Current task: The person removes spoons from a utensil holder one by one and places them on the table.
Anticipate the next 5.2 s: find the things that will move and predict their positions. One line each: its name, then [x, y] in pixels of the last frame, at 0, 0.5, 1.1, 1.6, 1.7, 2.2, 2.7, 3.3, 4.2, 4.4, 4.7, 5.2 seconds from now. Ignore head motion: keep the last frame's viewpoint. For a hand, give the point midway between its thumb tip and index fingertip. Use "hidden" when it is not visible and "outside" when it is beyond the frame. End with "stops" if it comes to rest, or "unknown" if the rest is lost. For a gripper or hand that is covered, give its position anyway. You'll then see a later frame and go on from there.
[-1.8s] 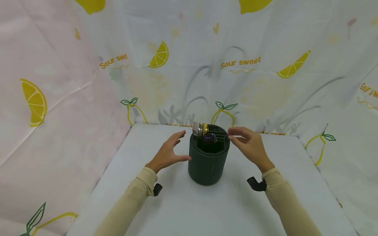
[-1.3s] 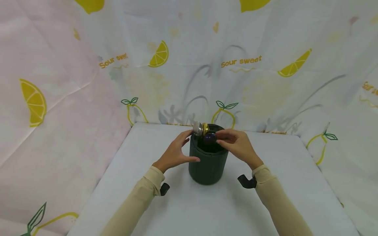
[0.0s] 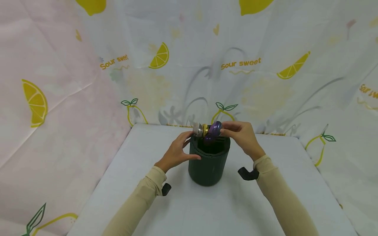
iridescent purple spoon with ornate handle: [214, 133] [223, 120] [249, 115] [245, 137] [244, 140] [236, 155] [233, 163] [231, 169] [232, 173] stops
right hand: [218, 128] [232, 107] [258, 94] [250, 117] [248, 120] [240, 136] [236, 145] [234, 151] [233, 157] [237, 157] [244, 158] [247, 141]

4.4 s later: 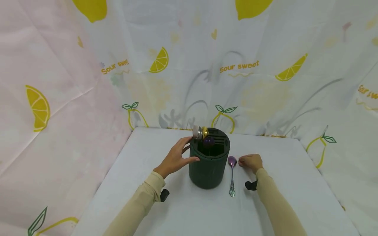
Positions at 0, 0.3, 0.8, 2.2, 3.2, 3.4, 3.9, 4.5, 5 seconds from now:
dark purple spoon: [209, 142] [209, 142] [209, 142] [208, 142] [208, 137] [210, 133] [216, 124] [229, 116] [244, 124]
right hand: [237, 159] [244, 160] [247, 143] [209, 143] [210, 135] [212, 131] [222, 116] [242, 97] [256, 103]

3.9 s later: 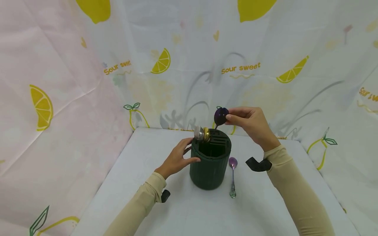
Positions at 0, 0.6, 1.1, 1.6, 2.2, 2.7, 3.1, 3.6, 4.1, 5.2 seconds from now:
dark purple spoon: [217, 125] [231, 117] [244, 125] [246, 145] [247, 165] [243, 172] [243, 174] [242, 176] [241, 178] [240, 185]
right hand: [224, 116] [243, 99] [257, 104] [257, 124] [253, 145] [250, 154] [247, 156] [245, 158] [244, 161] [254, 160]

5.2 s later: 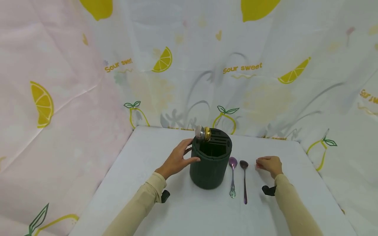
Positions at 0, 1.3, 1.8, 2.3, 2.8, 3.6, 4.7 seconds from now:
gold spoon: [208, 134] [208, 134] [208, 134] [207, 134] [208, 133] [215, 130] [252, 125]
right hand: [255, 160] [218, 130] [207, 133] [205, 135] [207, 132] [221, 117] [264, 107]

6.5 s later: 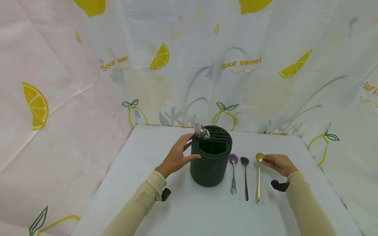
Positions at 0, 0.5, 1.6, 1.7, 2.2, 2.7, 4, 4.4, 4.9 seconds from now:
gold spoon: [259, 176] [257, 178] [259, 181] [259, 181] [258, 186] stops
right hand: [260, 157] [257, 160] [255, 164] [256, 164] [267, 166] [271, 164] [227, 125] [212, 129] [205, 134]

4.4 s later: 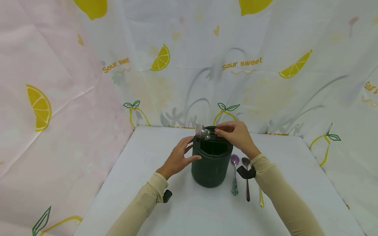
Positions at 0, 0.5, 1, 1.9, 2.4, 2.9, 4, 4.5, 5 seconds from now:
silver spoon: [207, 136] [207, 135] [207, 136] [212, 131] [217, 122] [232, 115] [263, 143] [269, 163] [270, 176]
right hand: [213, 130] [206, 134] [205, 134] [215, 122] [225, 108] [243, 95] [268, 124] [272, 144] [271, 158]

